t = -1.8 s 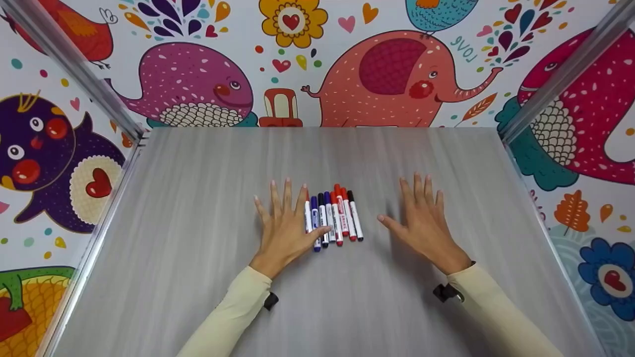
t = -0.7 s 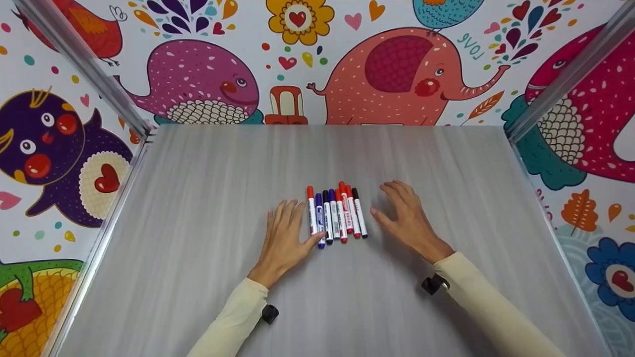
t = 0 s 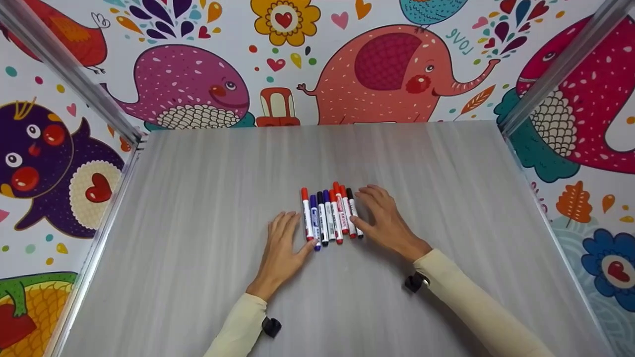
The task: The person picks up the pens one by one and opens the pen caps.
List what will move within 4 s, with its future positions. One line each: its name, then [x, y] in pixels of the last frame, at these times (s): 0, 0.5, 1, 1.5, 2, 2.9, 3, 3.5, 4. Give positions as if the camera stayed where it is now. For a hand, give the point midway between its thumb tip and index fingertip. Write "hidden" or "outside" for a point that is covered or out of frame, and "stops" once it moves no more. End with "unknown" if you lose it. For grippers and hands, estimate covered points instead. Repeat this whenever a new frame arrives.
white marker with red end: [308, 217] [308, 217] [308, 217] [308, 217] [308, 217] [308, 217] [306, 217] [310, 220] [321, 225]
left hand: [308, 231] [308, 233] [307, 235] [308, 237] [310, 235] [309, 234] [308, 234] [309, 233] [321, 238]
right hand: [353, 211] [339, 210] [327, 210] [316, 205] [308, 200] [300, 204] [300, 204] [304, 201] [313, 203]

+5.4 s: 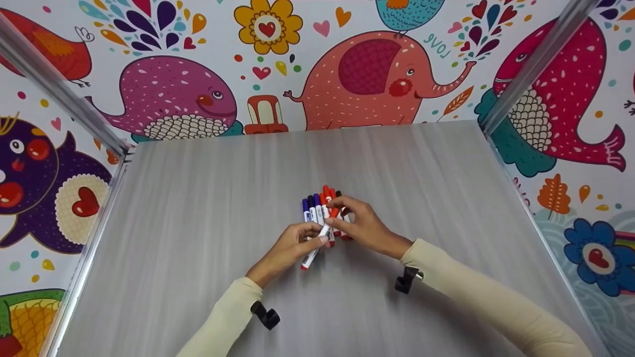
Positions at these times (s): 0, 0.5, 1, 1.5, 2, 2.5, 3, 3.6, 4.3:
white marker with red end: [316, 247] [325, 234] [326, 236] [331, 237] [333, 238] [330, 238] [330, 238] [329, 232] [298, 221]
red marker cap: [333, 213] [344, 224] [347, 231] hidden hidden hidden hidden [351, 218] [369, 211]
left hand: [328, 242] [333, 244] [334, 242] [340, 243] [338, 242] [340, 244] [340, 246] [334, 239] [304, 227]
right hand: [326, 220] [333, 231] [335, 240] [335, 241] [336, 244] [337, 245] [336, 246] [346, 228] [362, 218]

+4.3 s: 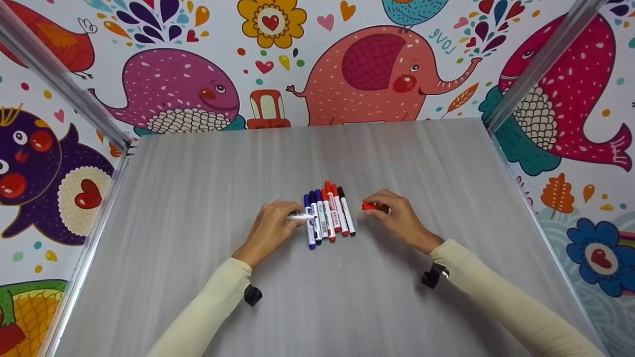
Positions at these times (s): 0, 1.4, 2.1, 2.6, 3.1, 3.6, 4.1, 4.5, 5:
white marker with red end: [299, 216] [277, 207] [274, 205] [271, 205] [265, 204] stops
red marker cap: [370, 207] [393, 196] [394, 194] [396, 205] stops
left hand: [305, 223] [282, 212] [280, 210] [275, 205] [281, 209] [290, 219] [297, 230] [300, 236] [306, 242]
right hand: [363, 214] [388, 203] [390, 200] [389, 195] [378, 197] [364, 202] [354, 204] [347, 207] [330, 209]

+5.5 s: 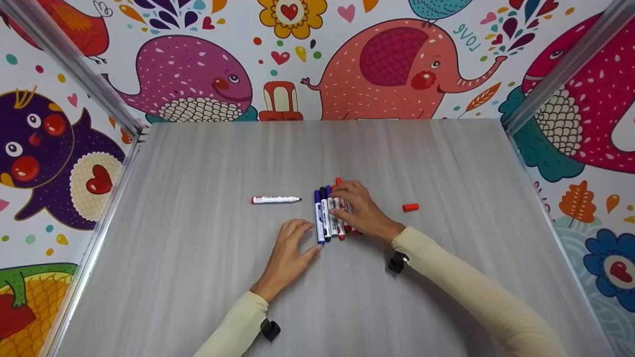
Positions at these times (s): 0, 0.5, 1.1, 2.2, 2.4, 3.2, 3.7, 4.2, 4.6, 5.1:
white marker with blue end: [319, 221] [319, 221] [319, 221] [319, 221] [319, 223] [331, 227] [345, 238] [347, 241] [339, 239] [338, 232]
blue marker cap: [317, 196] [317, 196] [317, 196] [317, 196] [318, 197] [328, 195] [344, 203] [357, 207] [362, 215] [364, 225]
left hand: [318, 240] [320, 238] [321, 236] [322, 238] [322, 238] [333, 240] [347, 249] [353, 248] [349, 246] [347, 244]
right hand: [329, 209] [323, 203] [315, 202] [315, 204] [315, 203] [324, 200] [341, 208] [350, 213] [350, 222] [351, 230]

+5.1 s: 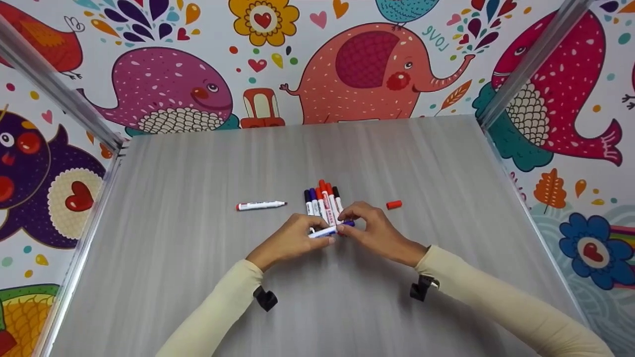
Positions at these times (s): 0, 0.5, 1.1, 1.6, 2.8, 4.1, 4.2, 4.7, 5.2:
white marker with blue end: [322, 232] [324, 231] [328, 231] [334, 231] [332, 230] [282, 224] [281, 223] [275, 222] [271, 220]
blue marker cap: [347, 224] [348, 229] [347, 227] hidden [345, 226] [374, 216] [377, 215] [388, 212] [395, 212]
left hand: [333, 244] [332, 241] [337, 236] [339, 236] [332, 239] [283, 229] [281, 228] [273, 226] [270, 225]
right hand: [336, 230] [335, 235] [334, 236] [337, 237] [340, 234] [371, 224] [375, 223] [385, 219] [393, 218]

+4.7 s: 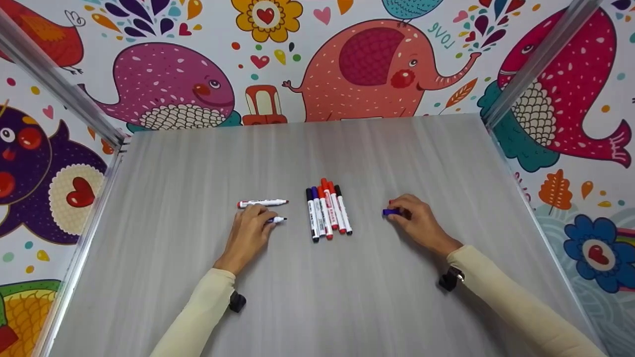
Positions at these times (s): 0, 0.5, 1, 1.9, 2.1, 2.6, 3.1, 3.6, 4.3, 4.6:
white marker with blue end: [276, 220] [272, 218] [270, 216] [271, 212] [272, 211] [259, 209] stops
left hand: [275, 225] [271, 223] [271, 221] [273, 217] [274, 216] [284, 221] [292, 227] [301, 233] [310, 237] [311, 238]
right hand: [387, 218] [395, 218] [398, 217] [396, 215] [395, 213] [390, 211] [381, 209] [367, 206] [348, 206] [339, 206]

